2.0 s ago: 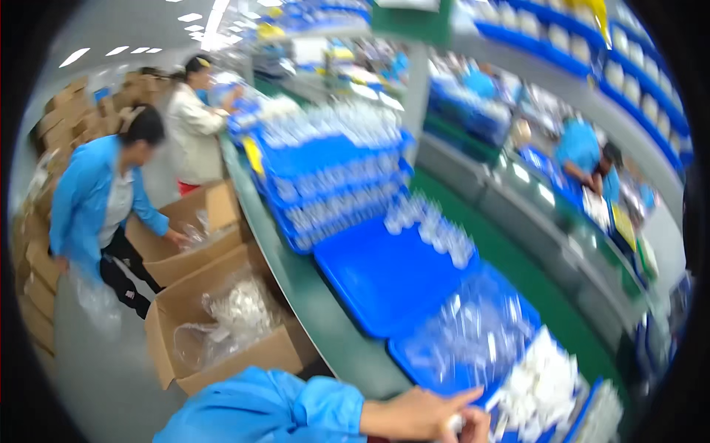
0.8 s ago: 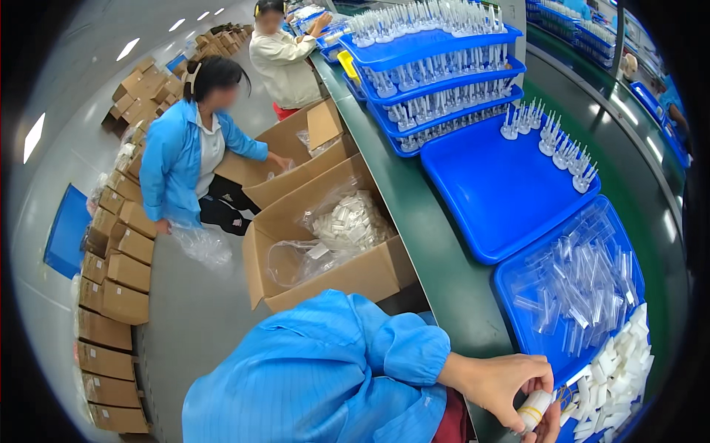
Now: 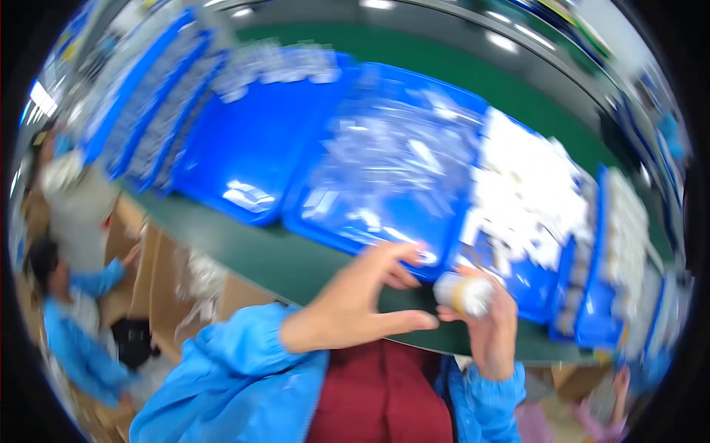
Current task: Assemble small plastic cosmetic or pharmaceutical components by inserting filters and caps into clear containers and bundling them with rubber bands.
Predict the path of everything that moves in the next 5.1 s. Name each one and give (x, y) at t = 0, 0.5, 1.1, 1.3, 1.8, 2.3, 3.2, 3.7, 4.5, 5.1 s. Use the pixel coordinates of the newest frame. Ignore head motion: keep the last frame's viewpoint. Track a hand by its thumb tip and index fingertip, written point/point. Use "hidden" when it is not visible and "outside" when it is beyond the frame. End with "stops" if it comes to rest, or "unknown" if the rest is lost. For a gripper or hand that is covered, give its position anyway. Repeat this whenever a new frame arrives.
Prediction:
rubber-banded white cylindrical assembly: (464, 295) (453, 326) (447, 323) (431, 325) (450, 338) (619, 314) stops
pronged plastic base: hidden hidden hidden hidden hidden hidden (330, 67) (322, 58) (289, 135) (288, 143)
left hand: (423, 328)/(426, 255) (424, 351)/(467, 298) (440, 338)/(453, 265) (433, 321)/(442, 276) (437, 355)/(462, 282) (431, 326)/(454, 295) (348, 250)/(357, 229) (331, 89)/(340, 77) (273, 163)/(272, 149) (278, 154)/(269, 139)
right hand: (498, 293)/(463, 272) (467, 343)/(484, 296) (441, 358)/(494, 300) (428, 363)/(479, 303) (454, 357)/(487, 309) (616, 314)/(629, 314) (431, 243)/(438, 231) (423, 254)/(435, 221) (400, 273)/(422, 240) (437, 272)/(462, 232)

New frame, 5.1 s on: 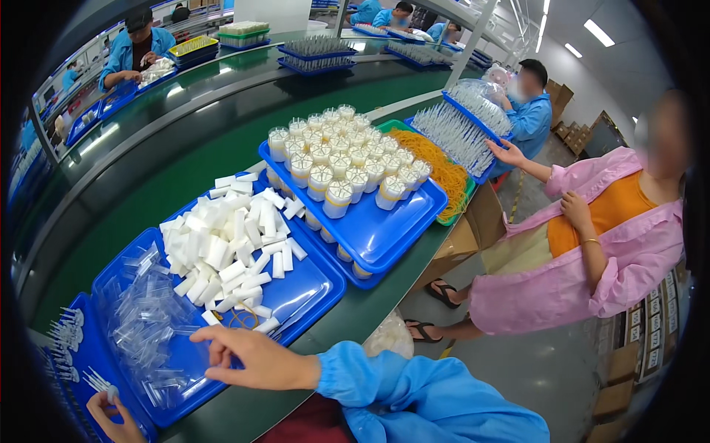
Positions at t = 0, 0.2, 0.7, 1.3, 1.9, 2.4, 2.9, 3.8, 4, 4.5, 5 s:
pronged plastic base: (105, 389) (128, 388) (101, 399) (191, 370) (197, 402) (194, 416) (233, 378) (249, 392) (245, 390) (232, 383) (211, 380)
white filter insert: hidden hidden hidden hidden hidden hidden (257, 310) (272, 338) (271, 347) (268, 386) (228, 378)
clear plastic sleeve: hidden (270, 308) (282, 328) (259, 312) (228, 317) (202, 364) stops
left hand: (115, 395)/(103, 391) (143, 402)/(130, 399) (134, 404)/(124, 400) (208, 388)/(200, 385) (241, 400)/(227, 394) (237, 417)/(218, 412) (263, 391)/(252, 383) (285, 407)/(281, 397) (281, 406)/(276, 394) (262, 404)/(257, 394) (234, 400)/(225, 394)
right hand: (215, 374)/(198, 337) (268, 330)/(264, 289) (280, 345)/(271, 306) (264, 328)/(257, 296) (254, 327)/(238, 302) (243, 398)/(215, 388) (286, 322)/(271, 311) (254, 322)/(254, 317) (252, 336)/(253, 327) (258, 373)/(257, 364) (246, 343)/(242, 338)

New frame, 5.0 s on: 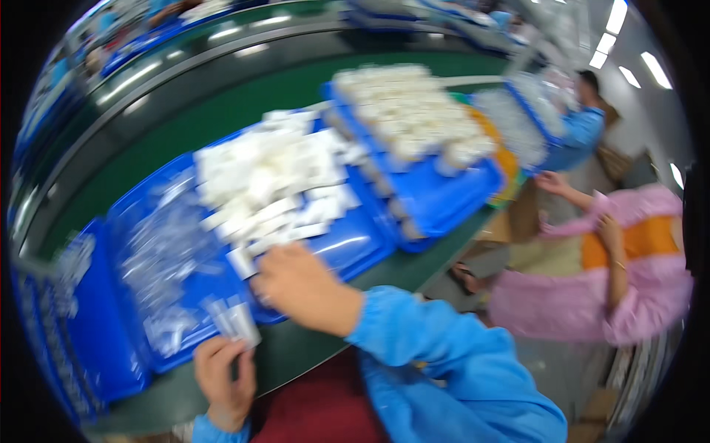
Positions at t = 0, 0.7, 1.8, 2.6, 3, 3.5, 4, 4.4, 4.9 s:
pronged plastic base: (232, 328) (247, 316) (270, 330) (215, 340) (237, 331) (285, 335) (279, 334) (268, 335) (249, 325)
white filter insert: (245, 326) hidden (288, 338) (226, 332) (248, 321) (285, 328) (276, 326) hidden hidden
white filter insert: (266, 299) (261, 311) hidden hidden hidden (296, 329) hidden hidden hidden
white filter insert: (310, 273) (310, 273) hidden (315, 273) (330, 270) (307, 271) (304, 322) (290, 332) (269, 318)
left hand: (247, 351)/(241, 344) (263, 344)/(262, 334) (277, 358)/(272, 349) (233, 359)/(222, 351) (247, 353)/(240, 342) (288, 371)/(301, 349) (284, 369)/(291, 352) (277, 360)/(257, 349) (251, 356)/(255, 344)
right hand: (274, 291)/(271, 284) (275, 330)/(251, 289) (281, 324)/(273, 315) (275, 273)/(266, 270) (331, 275)/(310, 264) (287, 278)/(282, 255) (282, 321)/(273, 302) (270, 338)/(267, 312) (333, 240)/(317, 227)

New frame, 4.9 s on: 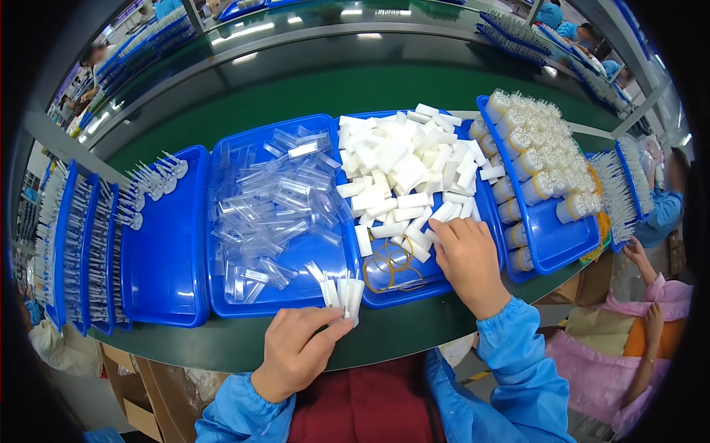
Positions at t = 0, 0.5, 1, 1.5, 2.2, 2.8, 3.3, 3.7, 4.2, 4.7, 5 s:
pronged plastic base: (343, 302) (371, 315) (360, 317) (316, 303) (359, 319) (357, 319) (333, 323) (286, 304) (320, 311) (331, 308) (340, 306)
white filter insert: (435, 235) (402, 276) (365, 316) (322, 298) hidden hidden hidden hidden hidden hidden hidden
white filter insert: hidden hidden (404, 256) (406, 256) (395, 264) (369, 320) (337, 329) hidden hidden hidden hidden
clear plastic sleeve: (317, 274) (317, 274) (317, 274) (317, 274) (317, 274) (317, 274) (317, 274) (302, 277) (353, 281) (359, 299) (351, 308)
left hand: (330, 332)/(345, 323) (361, 355)/(379, 336) (356, 344)/(361, 336) (316, 331)/(321, 322) (347, 354)/(368, 338) (348, 354)/(367, 339) (333, 345)/(324, 305) (283, 324)/(274, 293) (318, 327)/(318, 301) (335, 323)/(332, 298) (337, 322)/(336, 294)
right hand: (444, 245)/(435, 228) (408, 270)/(398, 249) (379, 310)/(370, 293) (425, 254)/(415, 242) (398, 267)/(396, 238) (378, 318)/(366, 304) (354, 325)/(345, 314) (338, 284)/(318, 277) (350, 285)/(360, 247) (357, 306)/(370, 279) (364, 300)/(379, 273)

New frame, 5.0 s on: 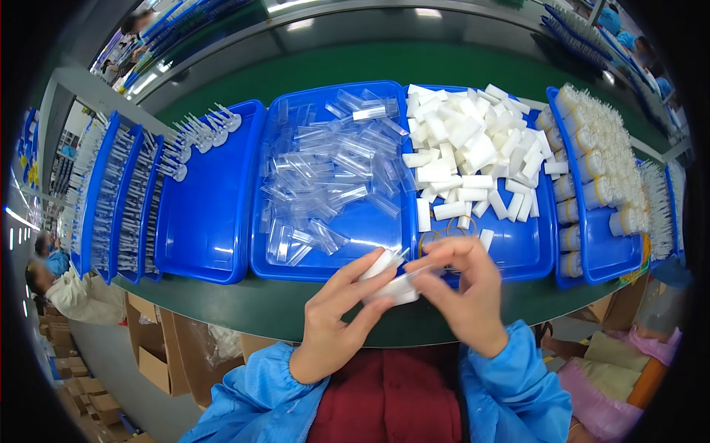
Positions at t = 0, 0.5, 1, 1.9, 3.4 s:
pronged plastic base: (389, 281) (404, 289) (344, 277) (390, 290) (339, 276)
clear plastic sleeve: (402, 285) (417, 299) (356, 285) hidden hidden
clear plastic sleeve: hidden hidden (379, 206) (429, 282) (351, 279)
left hand: (383, 298)/(388, 268) (382, 318)/(374, 282) (328, 295)/(323, 267) (377, 308)/(379, 285) (330, 300)/(325, 266)
right hand: (416, 278)/(436, 252) (414, 309)/(427, 273) (384, 227)/(387, 213) (402, 286)/(431, 269) (383, 253)/(374, 233)

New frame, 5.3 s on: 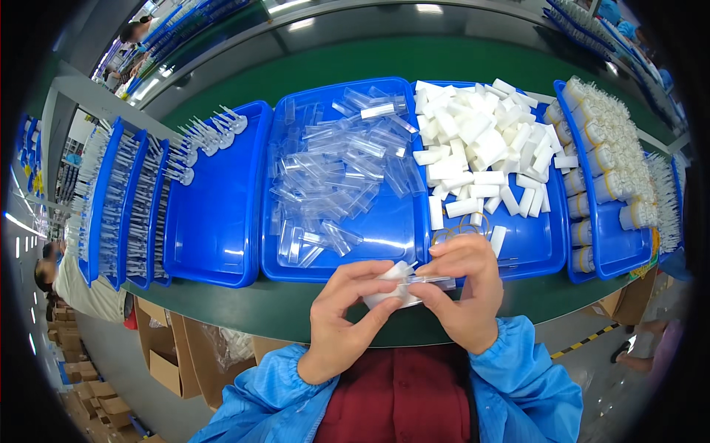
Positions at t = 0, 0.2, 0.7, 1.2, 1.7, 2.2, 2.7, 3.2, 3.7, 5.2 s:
pronged plastic base: (392, 288) (387, 285) (399, 286) (396, 270) (387, 292) (301, 277) (375, 283) (384, 282) (392, 289) (396, 289)
clear plastic sleeve: (430, 284) (420, 283) (426, 268) (410, 268) (391, 294) hidden hidden hidden hidden hidden
clear plastic sleeve: hidden hidden hidden hidden hidden (329, 244) (434, 247) (421, 275) (449, 274) (438, 279)
left hand: (393, 299)/(391, 279) (392, 301)/(390, 278) (383, 296)/(391, 273) (388, 297)/(391, 262) (382, 309)/(375, 266) (311, 299)/(289, 262) (382, 306)/(375, 278) (389, 303)/(384, 276) (398, 310)/(392, 285) (399, 303)/(400, 284)
right hand: (413, 280)/(440, 266) (410, 281)/(431, 261) (405, 274)/(426, 258) (395, 295)/(423, 227) (388, 314)/(387, 264) (348, 252)/(339, 233) (426, 269)/(435, 227) (418, 278)/(418, 263) (424, 270)/(439, 260) (404, 286)/(428, 275)

